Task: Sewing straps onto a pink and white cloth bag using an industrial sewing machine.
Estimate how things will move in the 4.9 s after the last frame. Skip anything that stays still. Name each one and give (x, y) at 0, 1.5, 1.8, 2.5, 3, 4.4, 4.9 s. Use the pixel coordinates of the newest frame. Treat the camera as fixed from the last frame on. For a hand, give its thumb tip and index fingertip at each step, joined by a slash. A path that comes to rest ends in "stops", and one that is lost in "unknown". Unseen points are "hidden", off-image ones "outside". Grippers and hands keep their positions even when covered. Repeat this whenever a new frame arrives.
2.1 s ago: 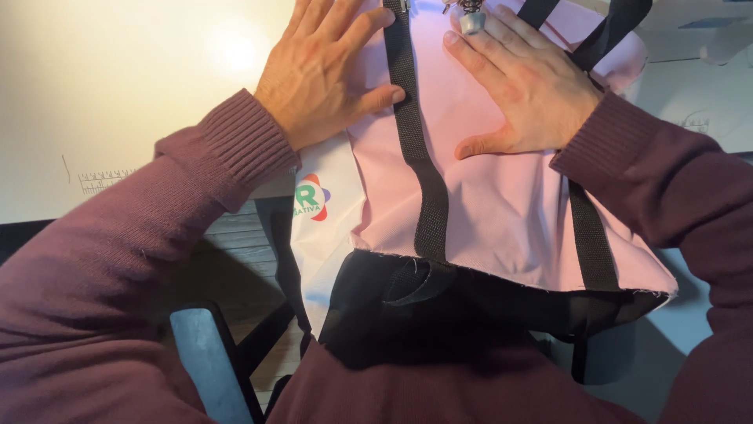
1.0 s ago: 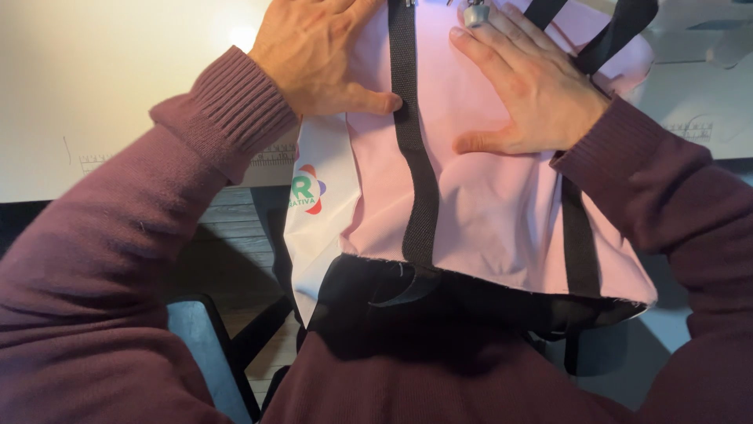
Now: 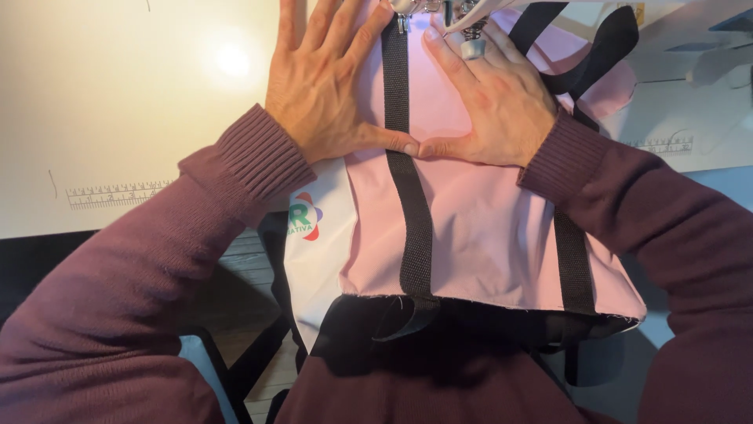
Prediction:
pink and white cloth bag with black straps: (465, 194) (469, 199) (446, 202) (439, 217) (440, 207) (479, 198) (481, 197)
right hand: (418, 155)/(433, 30) (431, 111)/(441, 30) (426, 114)/(430, 25) (448, 43)/(419, 14) (451, 18)/(449, 14) (486, 93)/(487, 51) unknown

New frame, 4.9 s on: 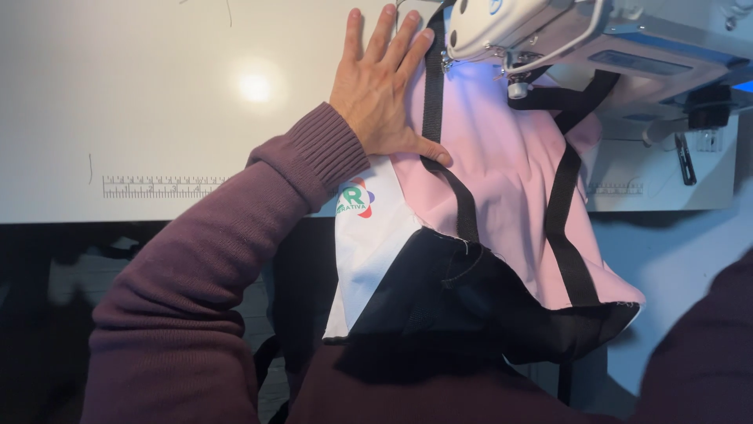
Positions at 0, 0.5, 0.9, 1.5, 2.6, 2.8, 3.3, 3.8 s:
pink and white cloth bag with black straps: (494, 194) (471, 176) (473, 182) (471, 188) (451, 227) (459, 224) (471, 222) (482, 190)
left hand: (444, 162)/(421, 28) (436, 167)/(415, 31) (437, 169)/(414, 36) (433, 181)/(430, 52) (411, 185)/(379, 90) (414, 184)/(381, 90) (405, 142)/(382, 94) (375, 116)/(372, 107)

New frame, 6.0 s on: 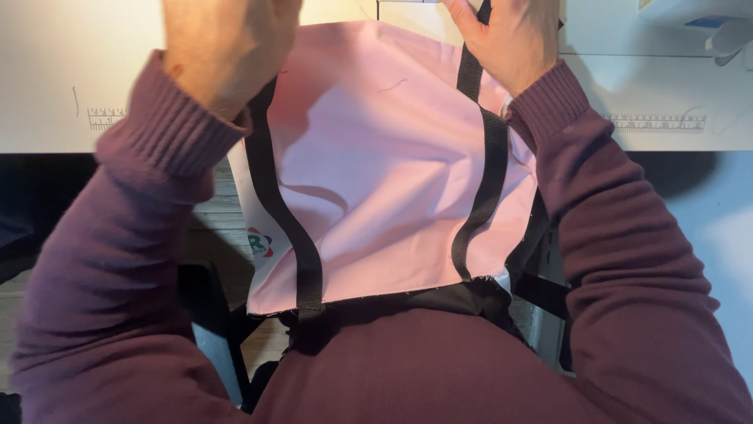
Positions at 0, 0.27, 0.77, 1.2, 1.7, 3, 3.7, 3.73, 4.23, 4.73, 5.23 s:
pink and white cloth bag with black straps: hidden (380, 182) (385, 186) (385, 186) (385, 186) (385, 186) (385, 186) (385, 186) (385, 186) (385, 186) (394, 144)
black thread snips: hidden hidden hidden outside hidden (364, 111) (573, 92) (602, 90) (581, 61) (562, 35) (544, 11)
thin dark thread: hidden hidden hidden (361, 70) (355, 103) (341, 109) hidden hidden hidden hidden hidden

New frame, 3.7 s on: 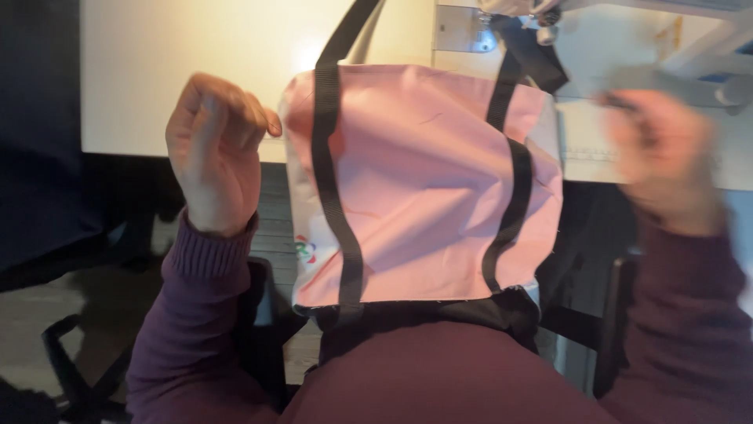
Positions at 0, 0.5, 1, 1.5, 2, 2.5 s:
pink and white cloth bag with black straps: (420, 194) (420, 194) (420, 194) (438, 158) (416, 165) (369, 188)
black thread snips: (621, 105) (585, 86) (553, 70) (525, 56) (474, 56) (378, 67)
left hand: (217, 102)/(242, 122) outside/(48, 94) (280, 74)/(254, 51) (343, 65)/(335, 77) (323, 74)/(317, 81) (230, 91)/(220, 105)

